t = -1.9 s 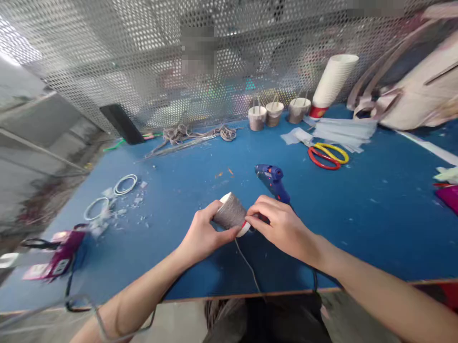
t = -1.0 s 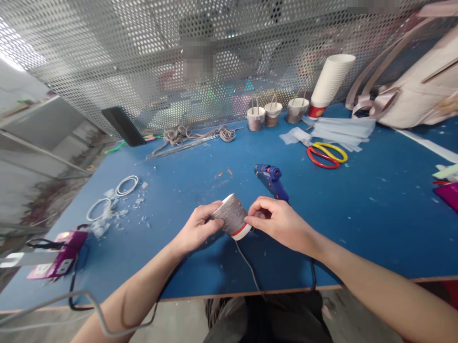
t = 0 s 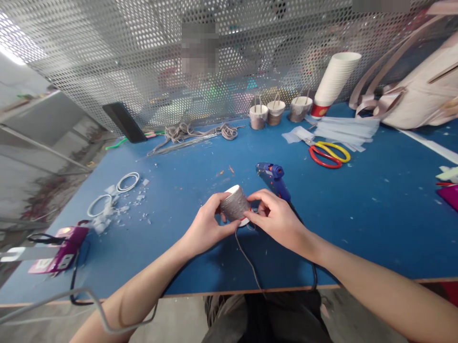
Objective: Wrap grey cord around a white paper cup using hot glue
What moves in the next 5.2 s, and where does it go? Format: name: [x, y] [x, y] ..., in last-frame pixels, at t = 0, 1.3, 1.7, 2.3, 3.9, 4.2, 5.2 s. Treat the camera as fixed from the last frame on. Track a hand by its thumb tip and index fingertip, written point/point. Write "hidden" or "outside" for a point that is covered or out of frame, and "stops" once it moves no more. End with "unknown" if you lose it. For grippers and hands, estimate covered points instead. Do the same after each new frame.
paper cup wrapped in grey cord: [235, 205] [233, 199] [220, 188] [217, 184] [207, 166] [207, 170] [219, 179]
grey cord: [248, 260] [247, 259] [247, 247] [240, 248] [245, 218] [247, 223] [239, 233]
blue hot glue gun: [273, 177] [273, 177] [273, 177] [270, 173] hidden hidden [246, 194]
left hand: [239, 220]/[233, 199] [234, 214]/[229, 200] [225, 200]/[214, 191] [224, 195]/[214, 185] [214, 178]/[204, 166] [216, 179]/[205, 169] [224, 191]/[218, 173]
right hand: [247, 211]/[247, 205] [248, 215]/[246, 221] [280, 322]/[270, 329] [266, 183]/[270, 180] unknown

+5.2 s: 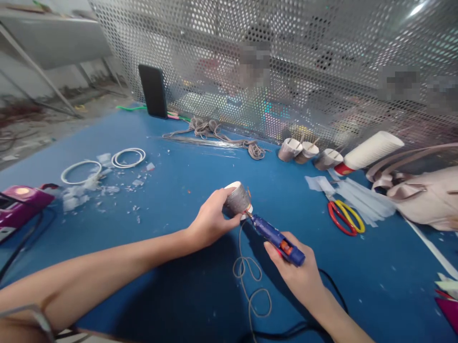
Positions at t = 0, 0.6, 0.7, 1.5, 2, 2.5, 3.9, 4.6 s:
right hand: [266, 243]/[272, 249] [265, 246]/[270, 253] [265, 247]/[270, 253] [269, 245]/[275, 255] [269, 246]/[275, 254] [271, 242]/[277, 253] [273, 239]/[275, 249] [270, 244]/[278, 258]

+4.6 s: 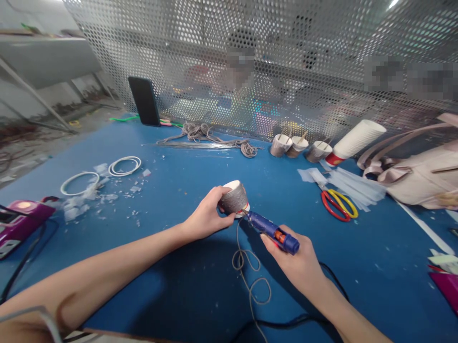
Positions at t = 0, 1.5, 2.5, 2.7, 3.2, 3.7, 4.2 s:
paper cup wrapped in grey cord: [235, 198] [233, 200] [232, 198] [230, 194] [230, 193] [239, 201] [241, 208]
grey cord: [243, 266] [243, 266] [243, 268] [242, 267] [243, 268] [246, 273] [249, 276]
blue hot glue gun: [273, 232] [275, 226] [285, 216] [298, 203] [287, 204] [296, 212] [296, 212]
left hand: [234, 213]/[234, 196] [235, 213]/[234, 196] [234, 213]/[234, 193] [232, 209]/[230, 189] [232, 208]/[230, 188] [238, 219]/[236, 199] [238, 226]/[240, 207]
right hand: [265, 235]/[273, 247] [266, 232]/[274, 242] [275, 219]/[283, 238] [290, 205]/[281, 215] [283, 207]/[283, 207] [268, 230]/[272, 207] [245, 232]/[253, 216]

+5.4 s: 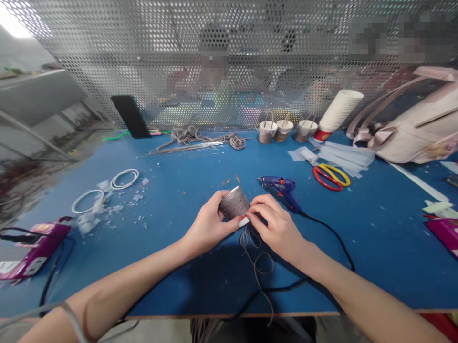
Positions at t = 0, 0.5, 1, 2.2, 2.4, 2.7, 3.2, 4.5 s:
paper cup wrapped in grey cord: [235, 205] [235, 206] [235, 205] [234, 206] [234, 206] [225, 192] [217, 184] [212, 186]
grey cord: [253, 254] [254, 254] [253, 253] [255, 253] [254, 253] [253, 247] [251, 239] [242, 213]
left hand: [242, 217]/[237, 199] [242, 217]/[238, 202] [241, 217]/[235, 204] [233, 212]/[227, 209] [226, 201]/[222, 210] [221, 192]/[220, 200] [229, 201]/[227, 184] [195, 188]/[197, 189]
right hand: [250, 213]/[248, 218] [251, 212]/[248, 219] [250, 213]/[250, 219] [250, 211]/[250, 217] [250, 209]/[251, 215] [259, 204]/[254, 206] [308, 184]/[302, 185] [354, 157]/[351, 160]

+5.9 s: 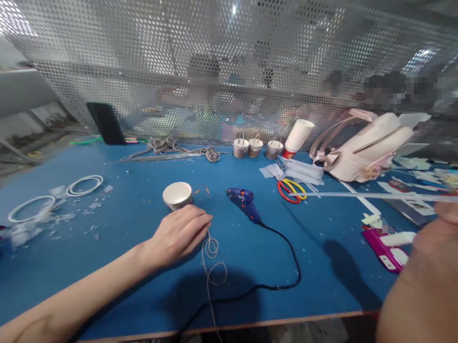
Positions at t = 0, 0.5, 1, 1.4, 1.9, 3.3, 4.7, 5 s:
long translucent glue stick: hidden hidden [332, 215] [307, 214] [321, 234] [326, 197] [311, 247] [329, 238]
left hand: [207, 227]/[214, 220] [247, 243]/[251, 232] [251, 241]/[251, 250] [255, 237]/[252, 246] [244, 200]/[247, 191] [242, 195]/[247, 190] [225, 186]/[231, 175] [189, 188]/[195, 181]

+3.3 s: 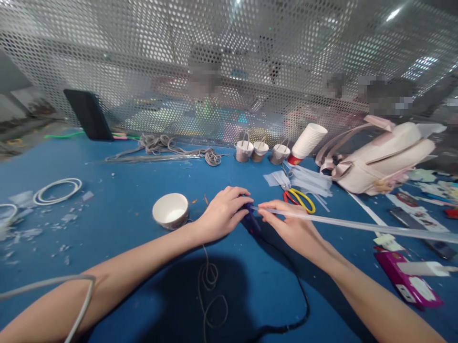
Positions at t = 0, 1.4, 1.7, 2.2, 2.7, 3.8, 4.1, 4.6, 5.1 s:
paper cup wrapped in grey cord: [171, 212] [171, 212] [171, 212] [179, 212] [185, 222] [193, 234] [197, 235] [208, 237] [199, 238]
grey cord: [208, 277] [208, 277] [208, 277] [210, 282] [206, 291] [209, 289] [210, 286] [210, 297] [209, 305]
blue hot glue gun: [250, 215] [245, 208] [244, 205] [247, 204] [251, 225] [241, 264] [249, 249] [250, 239] [235, 255]
long translucent glue stick: [354, 226] [331, 283] [349, 269] [333, 266] [332, 280] [312, 331] [317, 330] outside outside
left hand: [247, 210]/[253, 203] [229, 202]/[237, 189] [186, 204]/[193, 194] [185, 221]/[185, 196] [184, 234]/[179, 196] [195, 244]/[193, 220] [200, 247]/[195, 217] [213, 250]/[204, 217] [218, 245]/[201, 226]
right hand: [261, 210]/[256, 210] [250, 218]/[254, 202] [241, 216]/[244, 203] [239, 214]/[236, 211] [237, 240]/[233, 236] [231, 276]/[235, 273] [235, 258]/[239, 257] [229, 252]/[234, 249] [219, 266]/[222, 261]

